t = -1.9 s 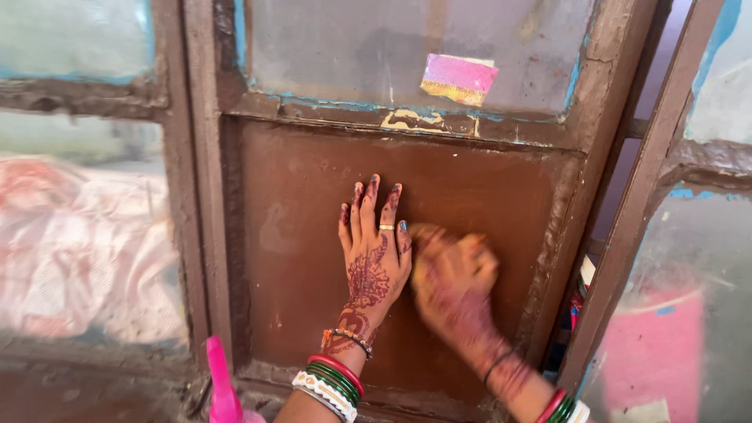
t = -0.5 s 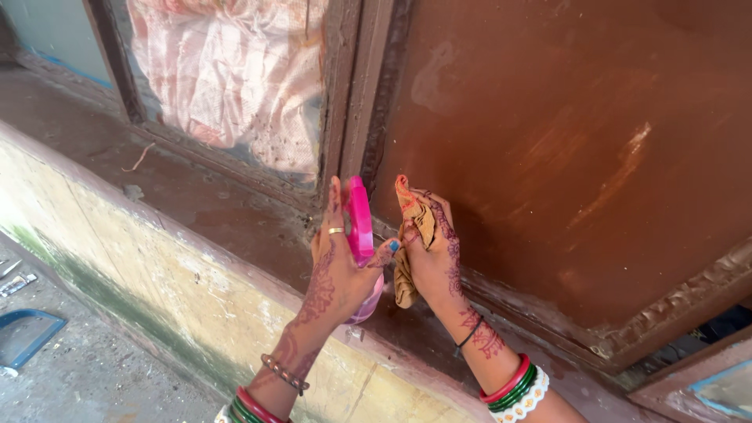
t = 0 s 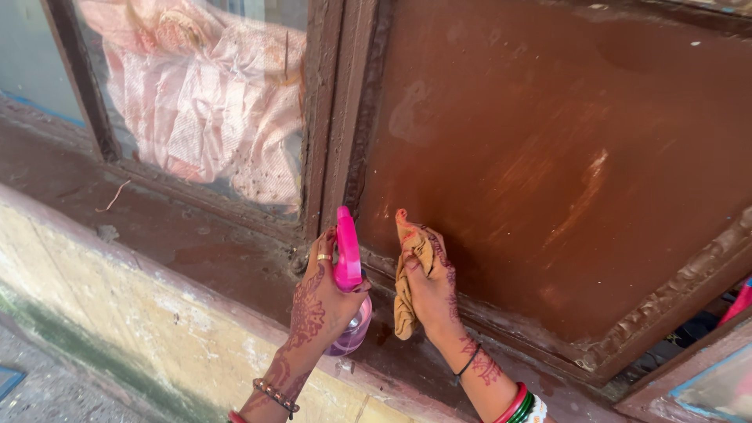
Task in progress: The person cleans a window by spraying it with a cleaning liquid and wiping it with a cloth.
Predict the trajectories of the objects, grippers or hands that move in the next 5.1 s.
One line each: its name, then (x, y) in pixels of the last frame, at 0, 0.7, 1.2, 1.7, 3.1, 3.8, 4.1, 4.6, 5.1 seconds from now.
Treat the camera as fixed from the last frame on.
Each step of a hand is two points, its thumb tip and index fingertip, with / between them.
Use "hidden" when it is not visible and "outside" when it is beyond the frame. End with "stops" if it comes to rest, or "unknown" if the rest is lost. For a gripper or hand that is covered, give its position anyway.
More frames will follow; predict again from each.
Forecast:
pink spray bottle: (349, 294) (454, 272) (417, 253) (348, 257) (331, 287) (353, 242) stops
yellow-orange cloth: (410, 273) (588, 168) (603, 127) (512, 157) (402, 187) (465, 151) (616, 154) (673, 140) (507, 234)
left hand: (368, 286)/(332, 227) (499, 251)/(497, 205) (455, 226)/(456, 175) (390, 223)/(393, 164) (369, 278)/(337, 191) (401, 139)/(399, 97) (472, 132)/(468, 67) (492, 148)/(508, 84) (475, 150)/(506, 90)
right hand: (406, 255)/(408, 232) (604, 179)/(624, 155) (572, 121)/(626, 61) (480, 172)/(489, 145) (395, 214)/(374, 179) (442, 166)/(443, 146) (592, 167)/(621, 129) (642, 140)/(696, 90) (486, 246)/(489, 209)

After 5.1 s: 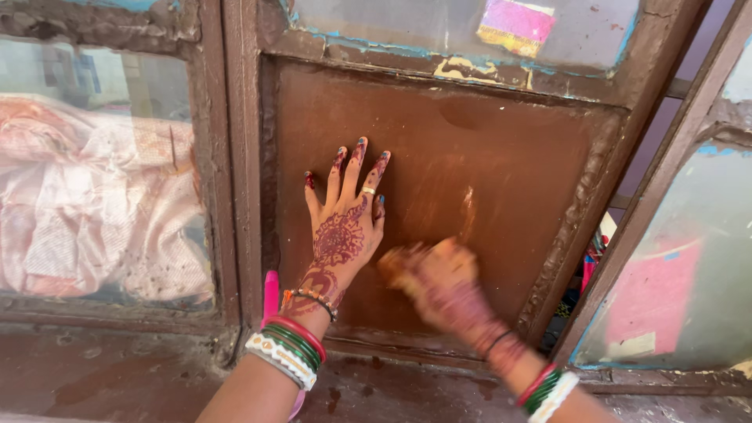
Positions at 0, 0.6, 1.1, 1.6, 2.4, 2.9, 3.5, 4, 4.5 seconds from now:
yellow-orange cloth: (417, 268) (439, 302) (509, 231) (537, 164) (528, 183) (478, 262) (435, 298) (451, 212) (453, 187)
left hand: (373, 204)/(385, 154) (396, 209)/(388, 156) (454, 220)/(464, 180) (458, 213)/(465, 176) (456, 215)/(465, 180) (457, 220)/(466, 182) (416, 213)/(423, 174) (395, 213)/(393, 175) (394, 214)/(390, 172)
right hand: (403, 283)/(397, 250) (437, 329)/(415, 302) (487, 254)/(517, 213) (523, 172)/(572, 130) (514, 190)/(556, 148) (470, 285)/(474, 239) (423, 321)/(417, 287) (433, 241)/(440, 198) (437, 205)/(451, 157)

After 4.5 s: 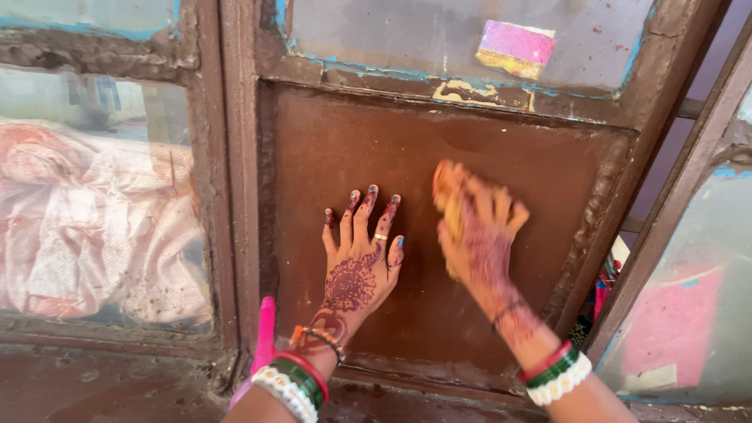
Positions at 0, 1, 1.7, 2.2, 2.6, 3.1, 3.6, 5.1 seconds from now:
yellow-orange cloth: (458, 211) (325, 259) (324, 123) (445, 173) (342, 154) (326, 322) (377, 211) (438, 289)
left hand: (397, 240)/(392, 196) (282, 200)/(293, 144) (278, 191)/(276, 138) (281, 191)/(278, 141) (279, 193)/(277, 140) (272, 204)/(283, 151) (273, 205)/(287, 154) (284, 214)/(291, 158)
right hand: (442, 229)/(456, 181) (299, 281)/(291, 259) (304, 148)/(292, 91) (430, 175)/(437, 120) (320, 182)/(316, 125) (315, 344)/(287, 326) (363, 237)/(355, 197) (432, 312)/(414, 278)

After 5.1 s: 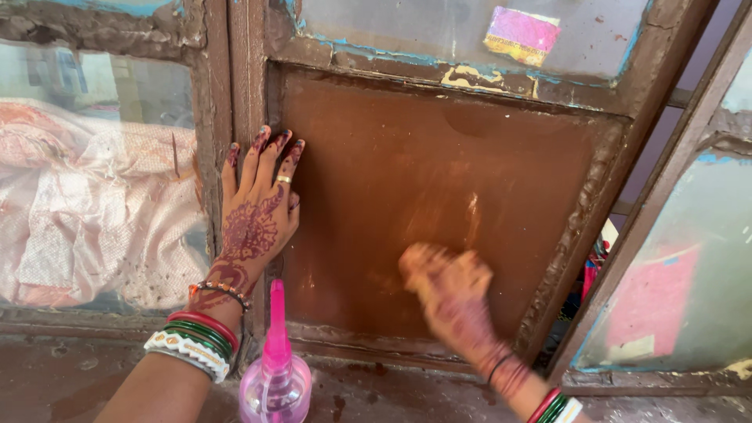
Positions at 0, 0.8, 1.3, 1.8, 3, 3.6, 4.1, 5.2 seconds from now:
pink spray bottle: (276, 368) (276, 368) (276, 368) (276, 368) (276, 368) (282, 372) (392, 240) outside
yellow-orange cloth: (437, 270) (427, 278) (501, 204) (476, 240) (394, 330) (408, 288) (577, 101) outside
left hand: (289, 197)/(297, 140) (394, 235)/(408, 179) (425, 229)/(421, 184) (424, 225)/(421, 186) (312, 376)/(266, 350) (291, 341)/(276, 320) (395, 187)/(393, 152) outside
right hand: (431, 293)/(414, 260) (427, 294)/(415, 274) (481, 224)/(501, 179) (468, 261)/(460, 231) (372, 352)/(350, 327) (392, 322)/(376, 287) (544, 112)/(559, 43) outside

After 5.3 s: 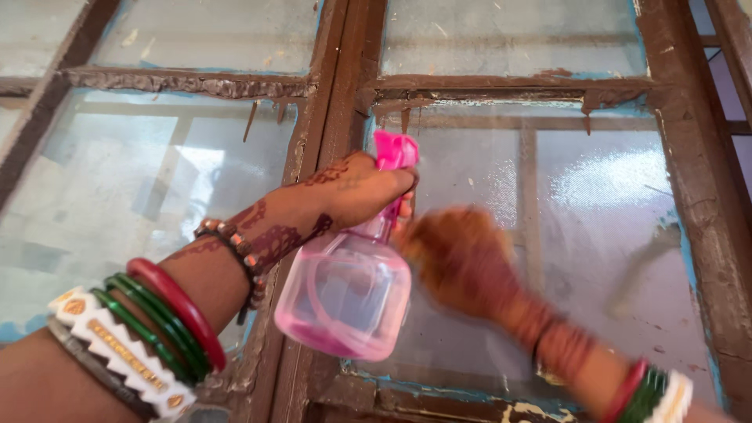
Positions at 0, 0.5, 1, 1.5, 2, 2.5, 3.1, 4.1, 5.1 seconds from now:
pink spray bottle: (355, 263) (381, 246) (383, 218) (342, 295) (326, 307) (419, 321) (459, 407) outside outside
yellow-orange cloth: (452, 241) (563, 161) (384, 317) (434, 127) (423, 320) (571, 144) (486, 247) (545, 374) outside
left hand: (410, 181)/(404, 209) (438, 164)/(428, 200) (434, 139)/(430, 171) (395, 212)/(378, 246) (388, 215)/(386, 239) (470, 242)/(450, 271) (491, 336)/(498, 335) outside outside
right hand: (422, 264)/(409, 244) (518, 148)/(523, 119) (392, 327)/(355, 303) (411, 140)/(408, 113) (385, 316)/(375, 297) (536, 135)/(546, 102) (453, 261)/(446, 223) (528, 401)/(500, 375) outside

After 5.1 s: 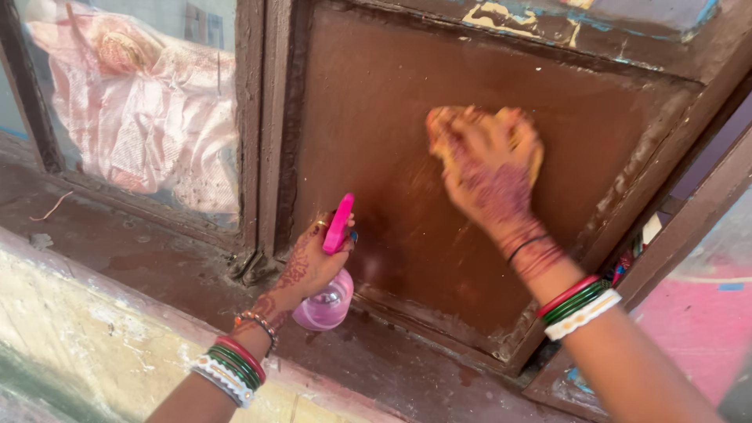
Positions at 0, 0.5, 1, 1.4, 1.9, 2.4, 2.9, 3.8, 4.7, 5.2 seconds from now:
yellow-orange cloth: (476, 143) (463, 137) (417, 147) (516, 136) (375, 103) (468, 150) (357, 76) (358, 80) (359, 66) (445, 113)
left hand: (348, 244)/(346, 221) (350, 277)/(327, 210) (365, 136)/(359, 98) (340, 95)/(345, 48) (326, 95)/(336, 62) (321, 99)/(334, 71) (325, 99)/(331, 63) (325, 106)/(319, 56) (321, 115)/(327, 72) (315, 110)/(329, 74)
right hand: (446, 163)/(440, 126) (441, 147)/(439, 115) (385, 160)/(381, 129) (483, 148)/(503, 90) (338, 132)/(333, 95) (461, 152)/(489, 105) (347, 104)/(342, 61) (337, 109)/(335, 73) (353, 107)/(354, 38) (437, 119)/(453, 66)

